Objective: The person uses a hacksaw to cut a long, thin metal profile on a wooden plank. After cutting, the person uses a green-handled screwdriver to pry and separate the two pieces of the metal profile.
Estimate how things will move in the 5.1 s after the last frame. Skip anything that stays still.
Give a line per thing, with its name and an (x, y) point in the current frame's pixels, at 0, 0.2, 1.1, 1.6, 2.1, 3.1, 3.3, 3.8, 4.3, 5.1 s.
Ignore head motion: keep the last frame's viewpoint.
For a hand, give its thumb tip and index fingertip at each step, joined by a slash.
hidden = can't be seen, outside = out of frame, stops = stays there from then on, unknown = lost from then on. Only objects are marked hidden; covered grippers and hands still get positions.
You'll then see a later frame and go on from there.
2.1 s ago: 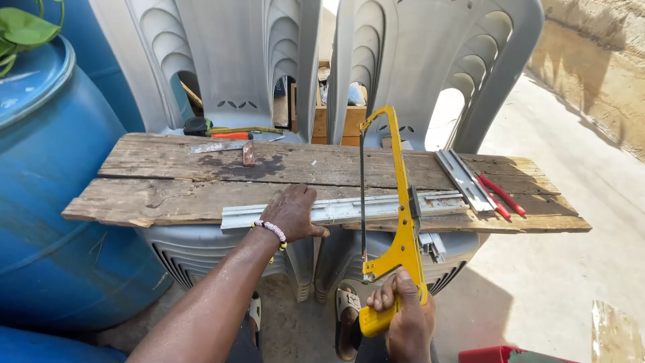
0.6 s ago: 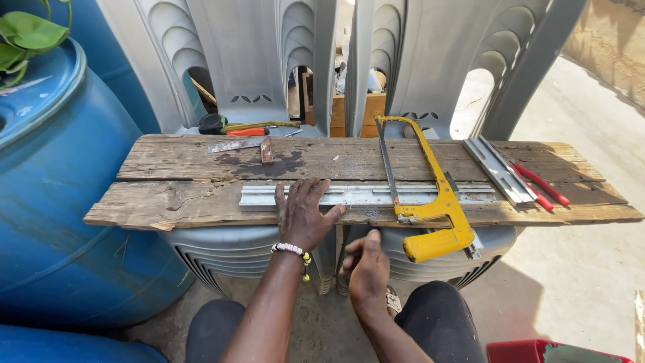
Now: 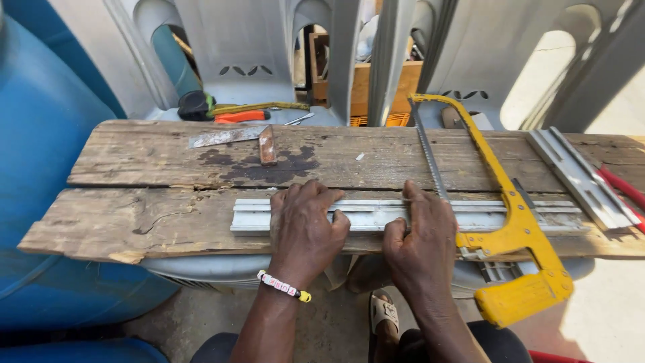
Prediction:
yellow hacksaw: (504, 207) (504, 207) (518, 197) (515, 191) (559, 134) (435, 135) stops
long aluminium profile: (398, 216) (391, 213) (399, 212) (391, 207) (396, 208) (381, 212) (379, 206) (414, 173) (420, 161) (404, 165)
left hand: (339, 213)/(343, 196) (334, 211)/(343, 192) (344, 212)/(340, 192) (368, 226)/(350, 189) (366, 228)/(348, 188) (342, 230)/(330, 189) (334, 219)/(323, 185) (336, 202)/(325, 162) (318, 176)/(309, 164) (297, 176)/(289, 176)
right hand: (402, 223)/(407, 184) (397, 215)/(388, 182) (450, 199)/(451, 177) (555, 232)/(565, 223) outside (473, 179)/(462, 203) (439, 194)/(422, 222) (465, 171)/(468, 181) (498, 157)/(488, 151) (465, 178)/(457, 168)

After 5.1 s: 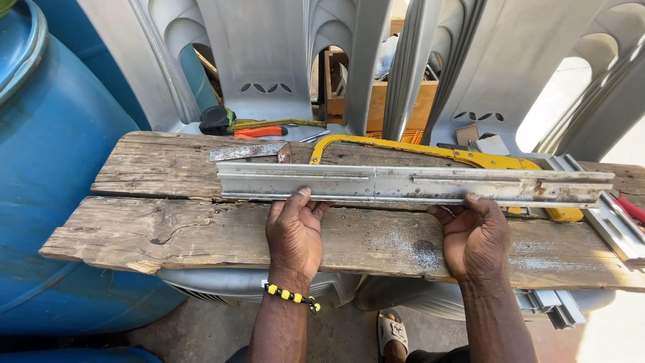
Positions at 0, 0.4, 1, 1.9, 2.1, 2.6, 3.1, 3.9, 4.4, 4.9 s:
long aluminium profile: (415, 186) (415, 188) (415, 195) (403, 190) (405, 193) (404, 198) (401, 198) (353, 191) (349, 199) (331, 197)
left hand: (309, 192)/(300, 191) (313, 199)/(299, 193) (313, 199)/(302, 173) (288, 192)/(279, 154) (294, 202)/(283, 193) (303, 200)/(287, 178) (304, 203)/(288, 183) (302, 201)/(293, 184) (304, 206)/(298, 200) (268, 195)/(274, 179)
right hand: (476, 201)/(468, 190) (468, 201)/(466, 188) (464, 205)/(466, 183) (437, 203)/(446, 187) (438, 210)/(450, 187) (442, 204)/(449, 188) (441, 205)/(450, 189) (403, 204)/(389, 227) (370, 183)/(364, 188) (306, 133)/(301, 138)

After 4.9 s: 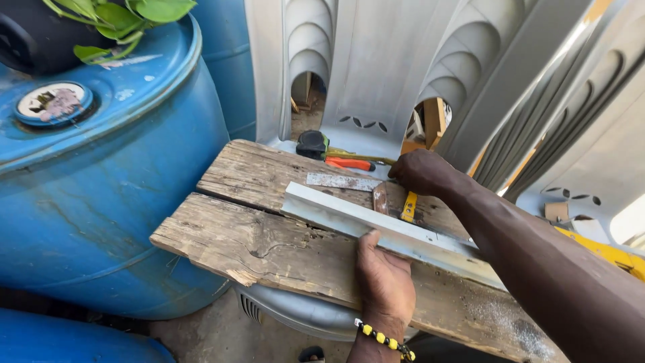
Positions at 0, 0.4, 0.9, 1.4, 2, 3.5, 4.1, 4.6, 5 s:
long aluminium profile: (443, 252) (442, 256) (456, 265) (451, 261) (431, 255) (447, 260) (464, 267) stops
green-handled screwdriver: (398, 176) (391, 174) (632, 160) outside outside (644, 316) (553, 309) (544, 303) (534, 307)
left hand: (376, 234)/(380, 218) (344, 224)/(368, 203) (347, 223)/(359, 195) (357, 220)/(369, 190) (351, 224)/(369, 194) (352, 223)/(366, 194) (351, 227)/(371, 196) (349, 229)/(370, 197) (341, 230)/(360, 193)
right hand: (398, 174)/(388, 176) (399, 169)/(396, 174) (572, 201)/(543, 217) (584, 299)/(574, 300) (592, 303)/(590, 301) outside/(635, 301) (562, 325)/(595, 314) (552, 313)/(578, 309) (548, 328)/(547, 310)

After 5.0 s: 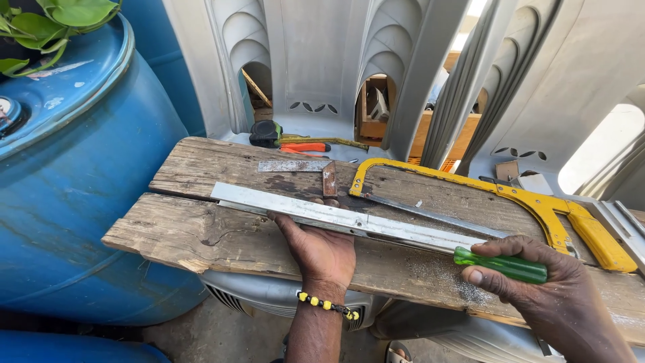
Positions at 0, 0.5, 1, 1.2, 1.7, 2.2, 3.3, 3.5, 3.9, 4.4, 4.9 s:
green-handled screwdriver: (462, 256) (439, 248) (436, 249) (438, 252) (433, 258) (444, 255) (449, 259) (447, 251) (434, 246) (425, 245) (408, 249)
right hand: (471, 272)/(473, 257) (445, 250)/(444, 247) (450, 253)/(446, 250) (457, 259)/(448, 251) (464, 262)/(450, 256) (462, 254)/(459, 255) (463, 272)/(456, 258) (465, 271)/(454, 251) (452, 265)/(439, 245) (440, 261)/(428, 245) (415, 264)/(405, 243)

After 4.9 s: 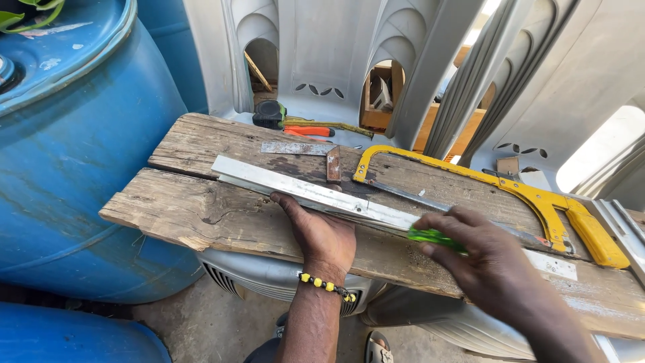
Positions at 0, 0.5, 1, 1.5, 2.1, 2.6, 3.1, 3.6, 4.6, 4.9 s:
green-handled screwdriver: (413, 234) (464, 256) (442, 247) (442, 245) (445, 250) (450, 247) (447, 249) (448, 240) (425, 237) (378, 235)
left hand: (271, 194)/(301, 154) (272, 187)/(297, 153) (275, 189)/(309, 151) (275, 189)/(305, 152) (273, 189)/(304, 153) (272, 190)/(299, 155) (271, 192)/(298, 156) (271, 195)/(304, 155) (272, 195)/(308, 156) (284, 194)/(322, 164)
right hand: (420, 248)/(411, 228) (476, 273)/(465, 248) (460, 254)/(449, 243) (466, 243)/(443, 244) (461, 248)/(458, 272) (461, 244)/(461, 270) (459, 242)/(470, 281) (453, 232)/(463, 269) (430, 235)/(430, 245) (382, 251)/(386, 252)

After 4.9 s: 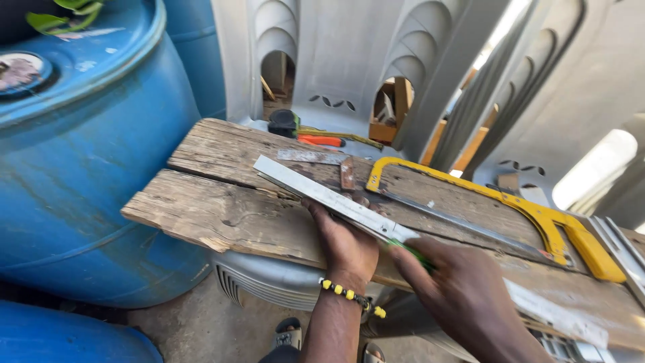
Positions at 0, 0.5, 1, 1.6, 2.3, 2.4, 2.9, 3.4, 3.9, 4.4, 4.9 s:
long aluminium profile: (403, 238) (409, 236) (399, 235) (396, 255) (394, 241) (405, 243) (431, 276) (415, 289) (412, 265) (406, 262) (402, 248)
green-handled screwdriver: (393, 244) (447, 267) (410, 253) (443, 287) (443, 288) (444, 290) (467, 287) (453, 291) (431, 277) (408, 261) hidden
left hand: (301, 202)/(338, 174) (311, 199)/(346, 170) (309, 197)/(349, 166) (327, 188)/(349, 169) (362, 189)/(369, 173) (371, 194)/(373, 176) (417, 222)/(409, 193) (408, 295)/(395, 289) (396, 289)/(416, 297) (407, 302)/(409, 288) (418, 319)/(411, 316)
right hand: (398, 259)/(400, 261) (459, 288)/(453, 256) (420, 273)/(410, 246) (448, 302)/(443, 270) (442, 303)/(439, 262) (447, 303)/(448, 263) (475, 294)/(470, 275) (470, 309)/(448, 282) (424, 282)/(417, 274) (405, 302)/(416, 306) (408, 275)/(406, 277)

